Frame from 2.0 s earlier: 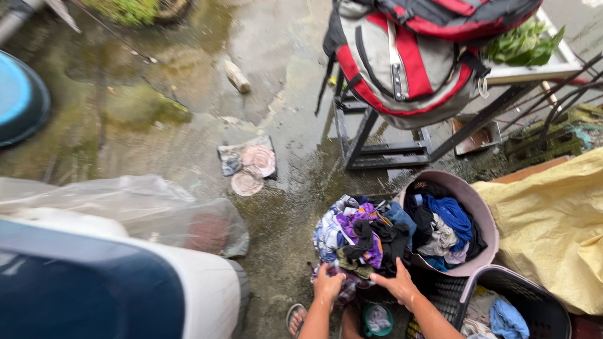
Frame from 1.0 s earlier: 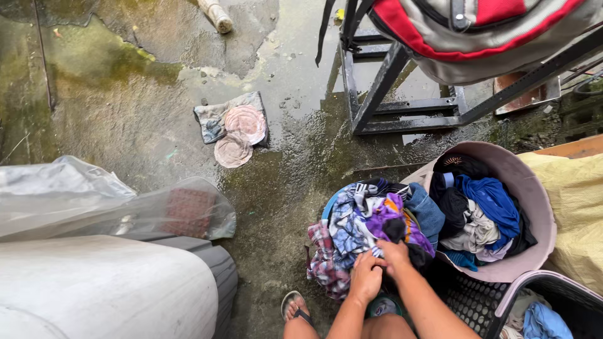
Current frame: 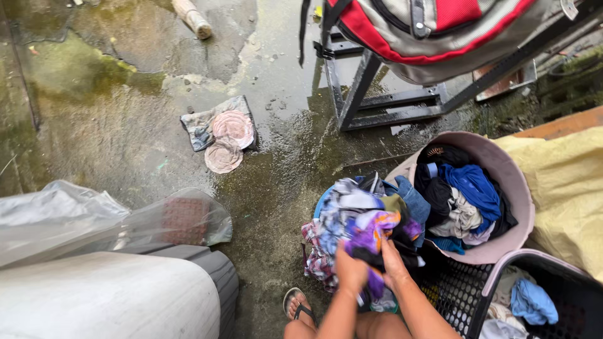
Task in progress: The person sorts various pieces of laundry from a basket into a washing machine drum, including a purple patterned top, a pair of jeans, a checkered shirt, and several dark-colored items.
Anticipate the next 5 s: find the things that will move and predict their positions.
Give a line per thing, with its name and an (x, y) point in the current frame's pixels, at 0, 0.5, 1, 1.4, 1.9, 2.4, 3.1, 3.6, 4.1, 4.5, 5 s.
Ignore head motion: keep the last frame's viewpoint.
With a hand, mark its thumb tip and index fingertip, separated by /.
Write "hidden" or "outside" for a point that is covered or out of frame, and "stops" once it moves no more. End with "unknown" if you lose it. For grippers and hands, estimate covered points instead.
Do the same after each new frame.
purple patterned top bundled with dark clothes: (372, 231) (397, 231) (474, 284) outside hidden hidden hidden hidden hidden hidden hidden
blue and white floral garment: (339, 215) (358, 233) (385, 244) (368, 244) outside outside outside outside outside outside outside
left hand: (361, 252)/(341, 238) (403, 290)/(394, 256) outside/(454, 307) outside unknown
right hand: (382, 232)/(374, 229) (416, 241)/(404, 241) (466, 263)/(449, 260) (486, 264)/(467, 258) outside outside outside unknown

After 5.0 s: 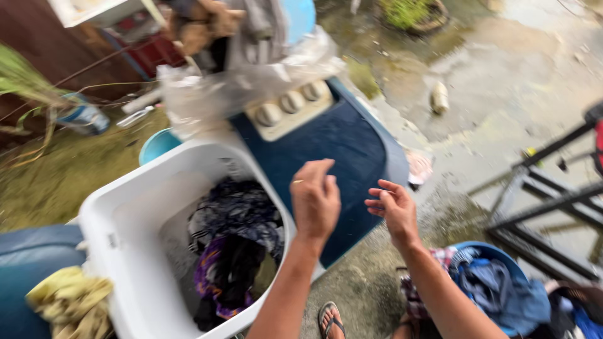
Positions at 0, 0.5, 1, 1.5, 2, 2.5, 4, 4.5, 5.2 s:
blue jeans bundle: (495, 287) (495, 287) (495, 287) (495, 287) (477, 293) (491, 284) (499, 282) (491, 284) (522, 303)
left hand: (330, 178)/(330, 164) (443, 249)/(444, 241) (431, 278)/(424, 269) (432, 297)/(419, 266) (454, 266)/(448, 246) (469, 288)/(470, 289) (446, 287)/(435, 279) (468, 317)/(464, 313) (475, 266)/(450, 279)
right hand: (384, 192)/(380, 183) (476, 271)/(479, 265) (473, 305)/(490, 310) (446, 284)/(466, 259) (467, 324)/(468, 319) (480, 330)/(479, 321) (490, 309)/(506, 323) (458, 295)/(484, 306) outside/(511, 324)

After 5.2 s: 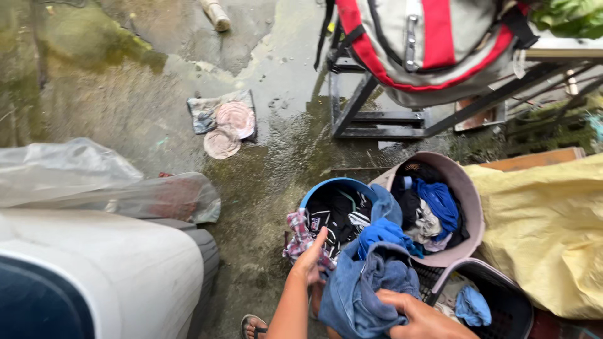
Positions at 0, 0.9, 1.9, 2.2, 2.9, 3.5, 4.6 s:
blue jeans bundle: (372, 278) (389, 283) (137, 290) outside outside outside outside
left hand: (326, 230)/(320, 243) (381, 259)/(385, 248) outside unknown
right hand: (395, 330)/(378, 294) (431, 304)/(430, 248) outside outside outside outside (351, 242)/(369, 213)

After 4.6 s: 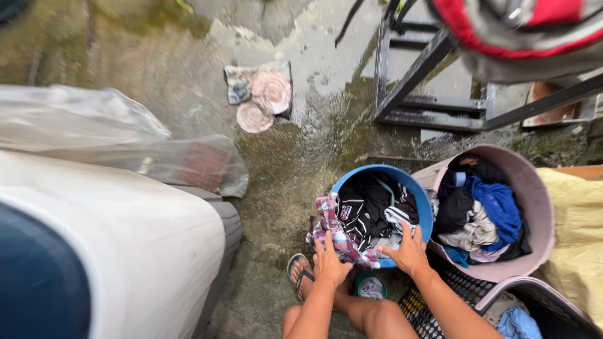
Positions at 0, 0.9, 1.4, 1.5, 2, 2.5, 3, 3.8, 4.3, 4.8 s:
red and white checkered shirt: (337, 234) (337, 237) (363, 229) (367, 224) (354, 226) outside outside outside outside outside
black garment with white stripes: (372, 209) (375, 204) (428, 206) (437, 204) (450, 187) outside outside outside stops
left hand: (350, 267)/(325, 232) (342, 245)/(330, 225) (361, 248)/(351, 227) (368, 246)/(356, 223) (376, 279)/(358, 236) unknown
right hand: (379, 250)/(405, 219) (393, 216)/(396, 207) (461, 229)/(463, 213) (472, 231)/(474, 215) (483, 234)/(487, 202) outside unknown

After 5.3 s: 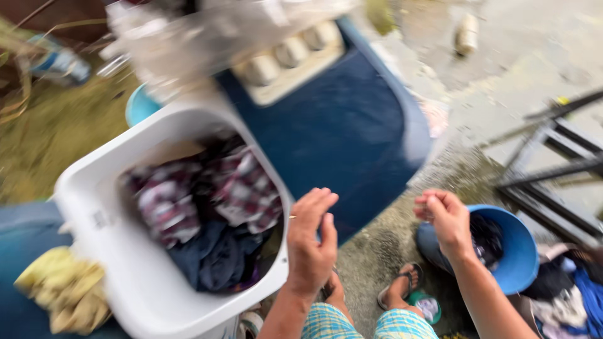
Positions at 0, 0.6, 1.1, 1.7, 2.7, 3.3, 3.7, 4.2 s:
purple striped shirt bundle: (485, 243) (485, 243) (485, 243) (480, 243) (499, 265) (515, 245) (499, 206) (322, 176)
left hand: (328, 216)/(332, 198) (463, 256)/(465, 245) (462, 255)/(461, 248) (458, 242)/(458, 238) (513, 268)/(490, 254) (501, 235)/(501, 236) (497, 215)/(494, 207) (283, 198)/(283, 175)
right hand: (431, 199)/(425, 195) (493, 305)/(491, 304) (483, 305)/(489, 306) (445, 262)/(477, 273) (493, 298)/(495, 289) (566, 278)/(566, 274) (542, 222)/(517, 208) (353, 173)/(334, 163)

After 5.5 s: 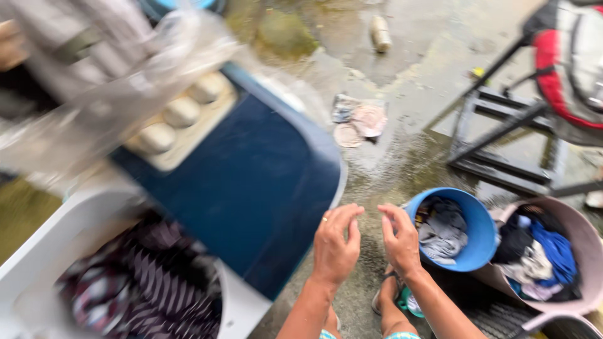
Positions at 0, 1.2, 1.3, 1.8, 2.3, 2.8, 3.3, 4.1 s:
gray garment bundled with brown floral cloth: (441, 231) (441, 231) (441, 231) (437, 235) (454, 236) (487, 231) (501, 248) (593, 273)
left hand: (354, 221)/(360, 210) (423, 244)/(418, 230) (423, 244)/(417, 231) (423, 249)/(418, 240) (447, 243)/(415, 236) (462, 253)/(435, 239) (475, 244)/(465, 231) outside/(601, 249)
right hand: (384, 219)/(382, 207) (421, 262)/(436, 242) (419, 263)/(432, 240) (424, 268)/(429, 257) (451, 262)/(459, 253) (478, 266)/(487, 249) (537, 275)/(540, 269) outside/(584, 269)

